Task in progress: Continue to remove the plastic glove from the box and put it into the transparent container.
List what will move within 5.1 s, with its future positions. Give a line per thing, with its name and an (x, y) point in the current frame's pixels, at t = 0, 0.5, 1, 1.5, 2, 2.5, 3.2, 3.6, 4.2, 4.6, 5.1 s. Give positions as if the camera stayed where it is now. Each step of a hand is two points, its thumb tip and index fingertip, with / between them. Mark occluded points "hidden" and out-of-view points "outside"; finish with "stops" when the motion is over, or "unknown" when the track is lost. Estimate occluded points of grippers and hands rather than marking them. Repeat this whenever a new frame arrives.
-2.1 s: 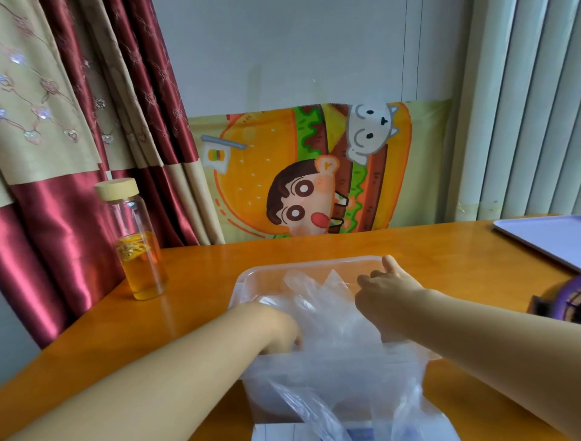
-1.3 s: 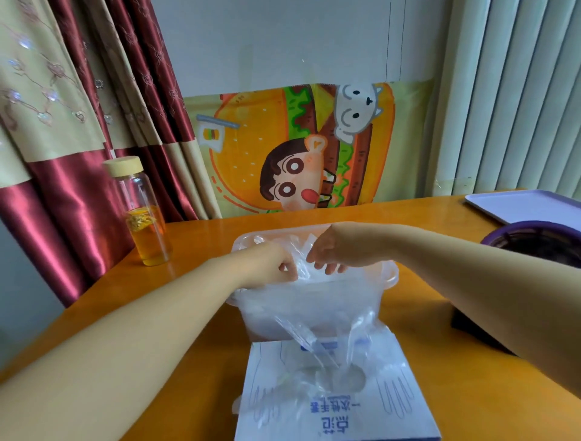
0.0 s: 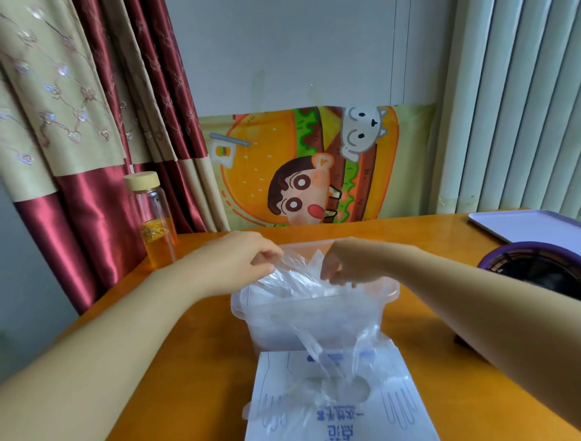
clear plastic glove: (298, 277) (301, 291) (301, 291) hidden hidden hidden hidden hidden hidden hidden hidden
clear plastic glove: (338, 368) (350, 349) (350, 339) (342, 337) (299, 288) (311, 288) (308, 291) (299, 297) (305, 295) stops
left hand: (278, 264)/(291, 248) (364, 406)/(354, 335) (363, 412)/(330, 330) (355, 343)/(324, 250) (277, 242)/(276, 244) (315, 263)/(320, 244) (306, 247)/(285, 245) (283, 277)/(300, 278) (262, 279)/(252, 297) (283, 309)/(298, 298) (314, 402)/(308, 354)
right hand: (331, 278)/(319, 277) (365, 361)/(372, 351) (388, 363)/(377, 342) (388, 370)/(335, 298) (340, 244)/(322, 229) (339, 269)/(335, 237) (328, 309)/(316, 277) (327, 311)/(322, 288) (339, 256)/(324, 247) (344, 364)/(326, 366) (319, 386)/(313, 387)

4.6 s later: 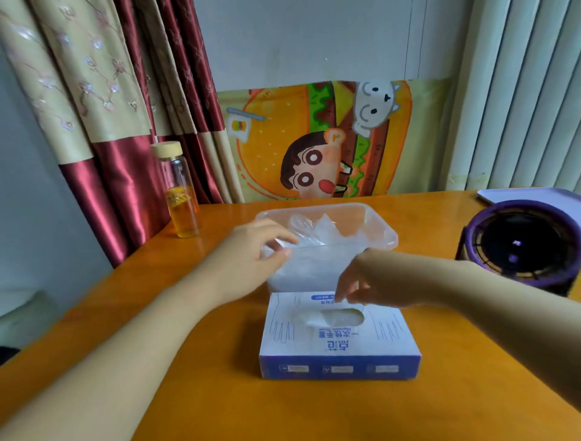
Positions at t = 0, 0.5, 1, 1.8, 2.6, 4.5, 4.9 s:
clear plastic glove: (315, 318) (319, 323) (355, 300) (335, 234) (301, 221) (318, 247) (317, 243)
left hand: (293, 246)/(306, 239) (317, 326)/(313, 293) (319, 331)/(312, 291) (335, 239)/(304, 207) (273, 194)/(291, 205) (292, 264)/(294, 257) (307, 240)/(298, 242)
right hand: (343, 295)/(328, 298) (322, 317)/(317, 320) (350, 267)/(343, 264) (332, 194)/(335, 220) (333, 236)/(322, 230) (338, 274)/(330, 257) (350, 258)/(342, 255)

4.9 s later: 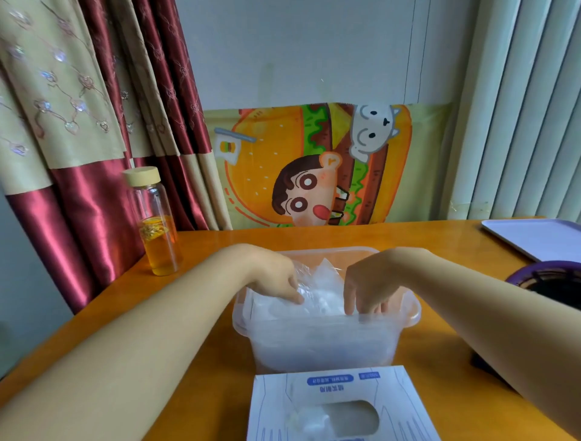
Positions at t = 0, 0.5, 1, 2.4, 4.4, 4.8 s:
clear plastic glove: (316, 298) (306, 294) (300, 300) (304, 313) stops
clear plastic glove: hidden hidden (311, 414) (316, 384) (320, 309) (338, 285)
clear plastic glove: hidden hidden hidden hidden (289, 354) (293, 334)
left hand: (305, 297)/(293, 295) (293, 308)/(293, 302) (262, 281)/(261, 286) outside/(319, 383) (279, 260)/(274, 276) (271, 267)/(272, 263)
right hand: (357, 320)/(345, 311) (325, 311)/(313, 299) (343, 332)/(342, 321) (317, 406)/(314, 403) (383, 326)/(346, 271) (380, 289)/(374, 292)

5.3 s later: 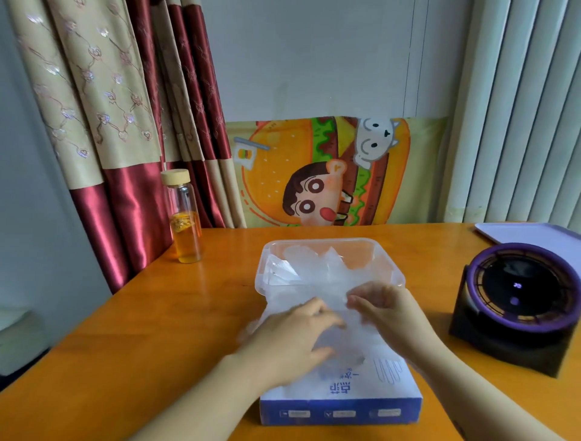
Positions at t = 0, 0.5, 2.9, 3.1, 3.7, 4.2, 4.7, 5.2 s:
clear plastic glove: (340, 314) (366, 252) (325, 277) (328, 274) (326, 273) hidden hidden hidden
clear plastic glove: (304, 350) (342, 363) (337, 328) (337, 328) (322, 349) (320, 293) (307, 259) (335, 270)
left hand: (342, 335)/(354, 312) (345, 357)/(348, 366) (283, 290)/(290, 288) (300, 290)/(304, 269) (334, 344)/(347, 313) (316, 255)/(316, 260) (302, 230)/(296, 234) (337, 258)/(351, 241)
right hand: (347, 298)/(345, 301) (384, 218)/(381, 223) (361, 285)/(357, 273) (352, 267)/(347, 253) (359, 343)/(348, 310) (349, 252)/(349, 266) (344, 228)/(360, 226) (353, 270)/(348, 246)

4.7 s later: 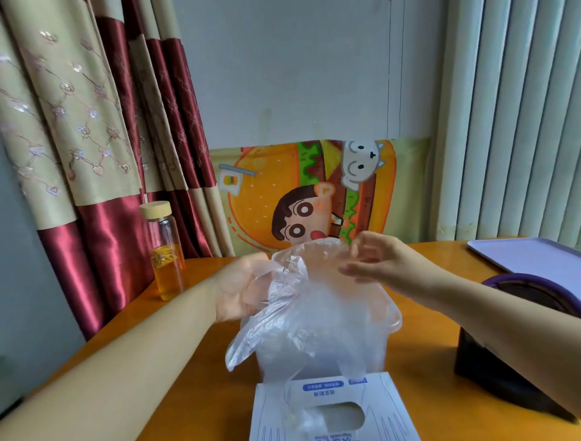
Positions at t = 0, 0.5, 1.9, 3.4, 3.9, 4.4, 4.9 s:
clear plastic glove: (295, 305) (327, 309) (319, 323) hidden hidden hidden hidden
clear plastic glove: (307, 421) (307, 421) (330, 416) (330, 311) (318, 297) (321, 296) (325, 311)
left hand: (288, 272)/(282, 276) (329, 297)/(342, 276) (283, 329)/(295, 312) (304, 326)/(289, 272) (301, 285)/(305, 291) (301, 283)/(299, 281) (328, 307)/(333, 294)
right hand: (333, 269)/(350, 265) (347, 307)/(340, 280) (339, 401)/(327, 410) (326, 289)/(322, 305) (374, 250)/(366, 267) (356, 291)/(344, 272) (348, 302)/(334, 287)

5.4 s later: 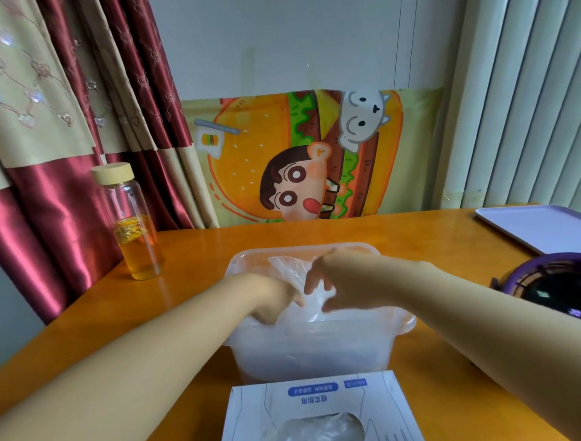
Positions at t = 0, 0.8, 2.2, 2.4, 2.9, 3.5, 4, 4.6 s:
clear plastic glove: (304, 298) (301, 300) (302, 309) (302, 298) (292, 303) (284, 353) stops
clear plastic glove: (320, 429) (320, 429) (320, 429) (320, 429) (320, 429) (320, 429) (320, 429) (295, 437)
left hand: (276, 313)/(302, 294) (239, 310)/(247, 323) (285, 312)/(290, 307) (283, 324)/(288, 319) (254, 309)/(235, 313) (247, 295)/(256, 287) (262, 373)/(278, 348) outside/(305, 395)
right hand: (313, 304)/(293, 281) (353, 315)/(341, 299) (325, 304)/(311, 297) (318, 323)/(306, 301) (334, 340)/(329, 326) (308, 323)/(295, 324) (304, 409)/(301, 408) (277, 396)/(274, 394)

